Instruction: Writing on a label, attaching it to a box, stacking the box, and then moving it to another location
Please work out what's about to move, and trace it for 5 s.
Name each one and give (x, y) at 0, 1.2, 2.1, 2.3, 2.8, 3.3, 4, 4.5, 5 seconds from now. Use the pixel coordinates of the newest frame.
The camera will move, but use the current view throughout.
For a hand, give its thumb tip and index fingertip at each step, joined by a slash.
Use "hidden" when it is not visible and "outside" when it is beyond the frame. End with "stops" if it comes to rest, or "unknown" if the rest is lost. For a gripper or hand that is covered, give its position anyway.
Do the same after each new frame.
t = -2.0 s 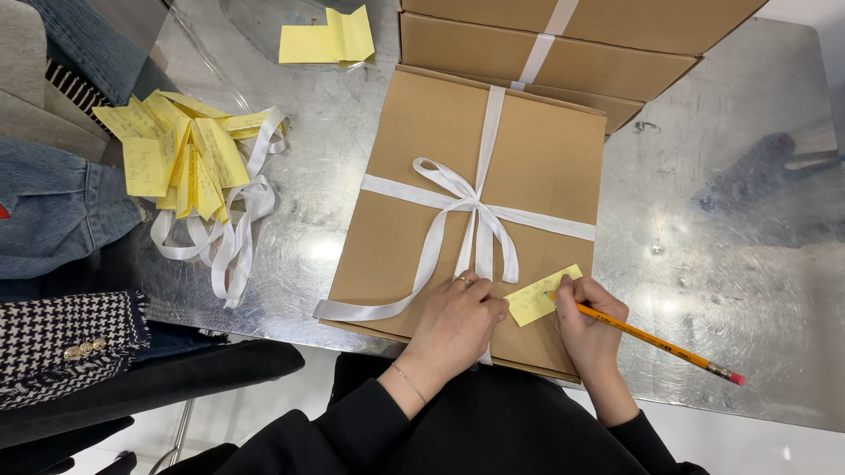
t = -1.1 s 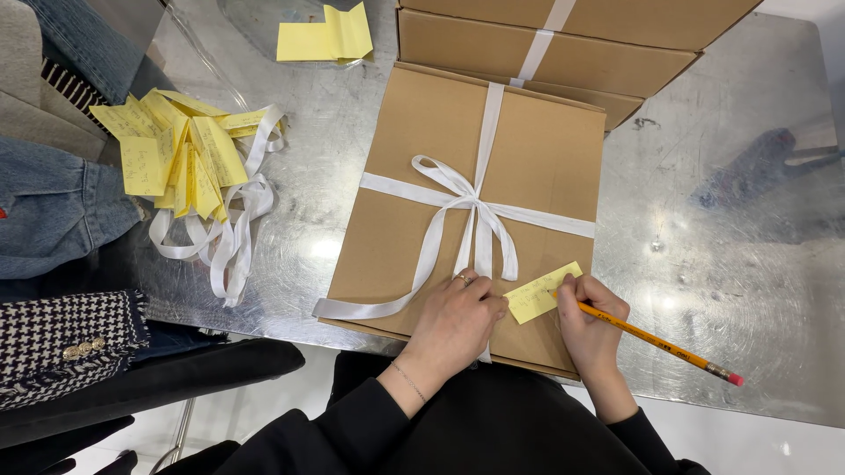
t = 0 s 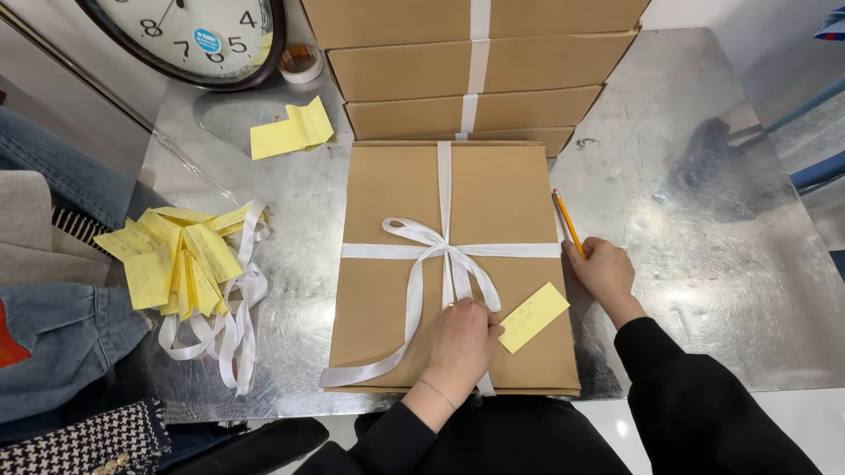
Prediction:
yellow paper label: (532, 317) (508, 214) (460, 243) (449, 259) (448, 245) (445, 245) (449, 244) (441, 270) (393, 278)
cardboard box with white ribbon: (450, 257) (450, 257) (450, 257) (450, 257) (450, 257) (450, 257) (454, 251) (452, 292) (407, 304)
left hand: (495, 331)/(487, 330) (437, 250)/(447, 241) (438, 248)/(444, 243) (433, 257)/(439, 240) (427, 271)/(429, 263) (424, 310)/(404, 264) (327, 359)/(351, 358) (329, 415)/(343, 397) (171, 390)/(238, 362)
right hand: (566, 246)/(580, 264) (537, 204)/(535, 202) (458, 235)/(461, 234) (457, 235)/(461, 231) (457, 225)/(468, 229) (474, 225)/(498, 196) (563, 269)/(544, 276) (577, 327)/(553, 336) (623, 344)/(570, 348)

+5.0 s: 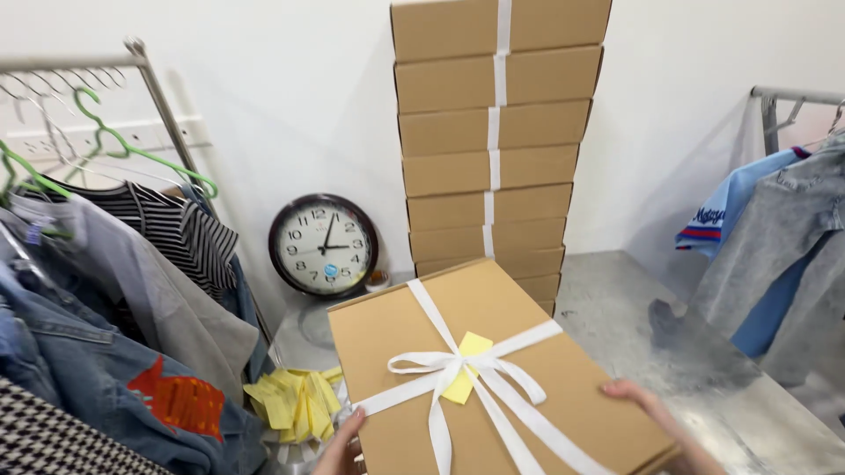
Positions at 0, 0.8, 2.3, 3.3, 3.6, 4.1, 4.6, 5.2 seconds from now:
yellow paper label: (466, 367) outside hidden hidden hidden hidden hidden hidden
cardboard box with white ribbon: (478, 376) (422, 27) outside outside stops
left hand: (362, 407)/(381, 415) outside/(338, 82) outside (441, 159)/(416, 138) (436, 268)/(431, 255) (428, 404)/(437, 396) (409, 371)/(415, 366) (400, 93)/(374, 101)
right hand: (608, 387)/(585, 409) (693, 26)/(656, 59) outside (618, 80)/(624, 70) (614, 219)/(584, 216) (610, 390)/(571, 399) (612, 370)/(595, 370) (645, 53)/(668, 36)

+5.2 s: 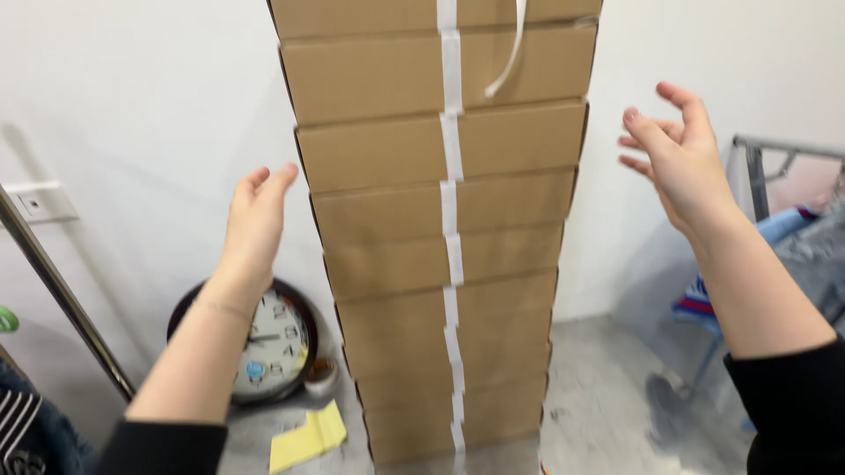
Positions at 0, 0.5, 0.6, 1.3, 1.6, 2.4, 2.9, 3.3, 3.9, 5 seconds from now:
cardboard box with white ribbon: (442, 13) outside outside outside outside outside outside hidden hidden hidden
left hand: (291, 167)/(267, 172) outside/(278, 24) outside/(288, 7) outside outside (520, 330)/(492, 237) outside outside unknown
right hand: (632, 113)/(657, 90) outside/(589, 4) outside/(593, 3) outside outside outside unknown

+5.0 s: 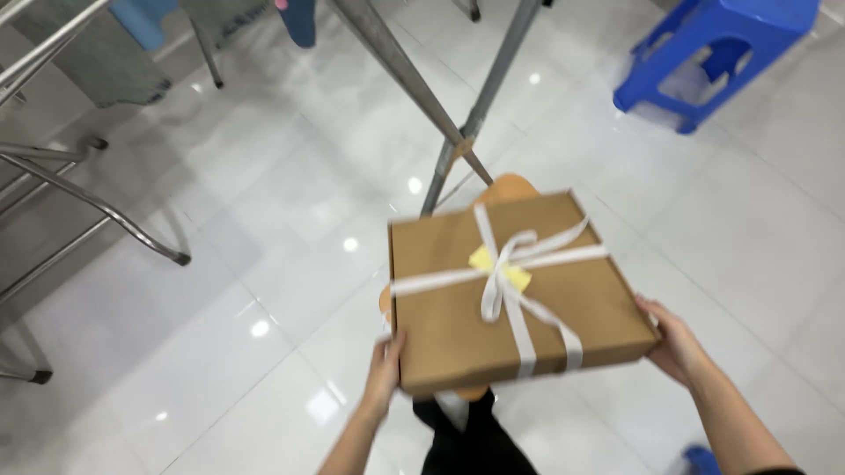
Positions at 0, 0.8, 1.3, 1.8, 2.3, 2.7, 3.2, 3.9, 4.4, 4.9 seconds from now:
yellow paper label: (500, 268) (458, 290) (466, 295) (461, 290) (461, 290) (461, 290) hidden hidden hidden hidden
cardboard box with white ribbon: (508, 284) (462, 298) (466, 298) (449, 293) stops
left hand: (400, 332)/(401, 339) (424, 367)/(417, 363) (422, 352)/(413, 354) (417, 338)/(402, 343) (333, 353)/(339, 334) outside outside outside outside unknown
right hand: (637, 301)/(629, 298) (546, 276)/(548, 278) (527, 278)/(539, 275) (517, 279)/(532, 268) (489, 271)/(477, 265) (310, 350)/(301, 332) outside outside outside unknown

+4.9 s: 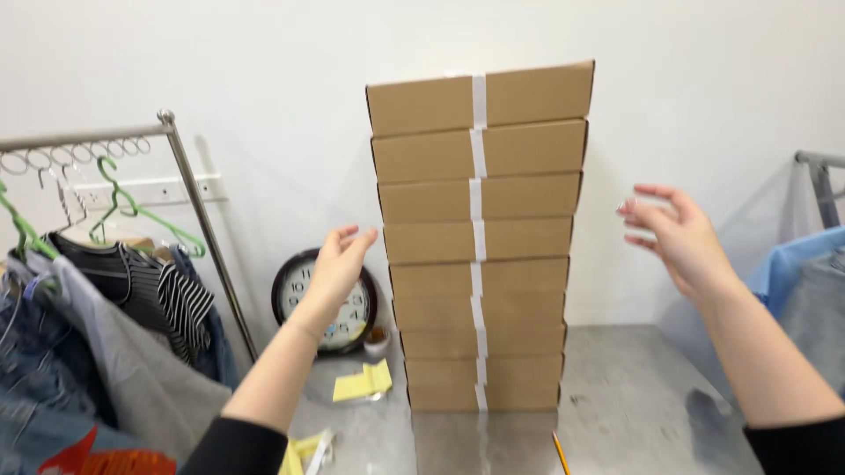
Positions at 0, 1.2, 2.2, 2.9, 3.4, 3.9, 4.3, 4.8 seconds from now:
cardboard box with white ribbon: (479, 100) (467, 56) (765, 466) hidden hidden hidden hidden hidden
left hand: (372, 230)/(358, 227) (347, 50)/(348, 64) (458, 425)/(472, 374) unknown
right hand: (630, 203)/(635, 191) (591, 50)/(594, 56) outside unknown

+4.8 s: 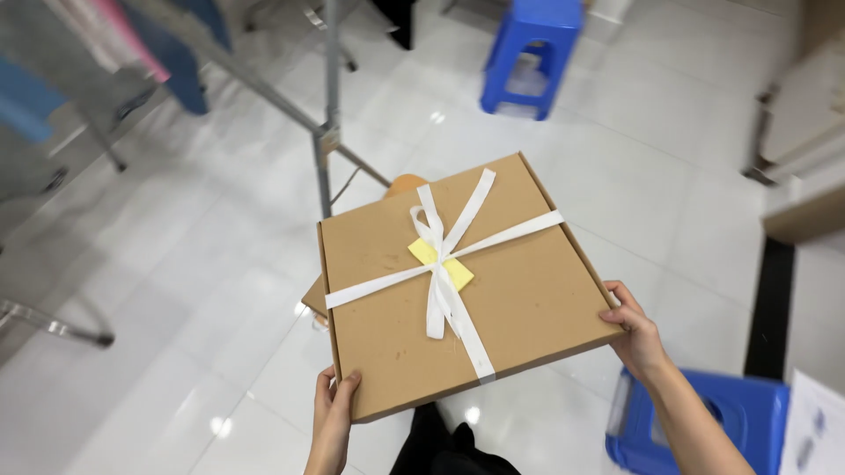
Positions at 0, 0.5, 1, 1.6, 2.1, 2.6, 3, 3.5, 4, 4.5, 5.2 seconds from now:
cardboard box with white ribbon: (456, 280) (361, 260) (313, 178) (298, 162) (287, 147) (287, 147) (287, 147) hidden hidden hidden hidden
left hand: (353, 374)/(349, 370) (290, 335)/(288, 334) (266, 241)/(261, 247) (256, 182)/(254, 200) (192, 106)/(173, 133) outside outside outside outside outside outside
right hand: (607, 317)/(600, 296) (456, 254)/(452, 247) (377, 146)/(380, 149) (348, 133)/(368, 152) (302, 66)/(309, 84) outside outside outside outside outside outside

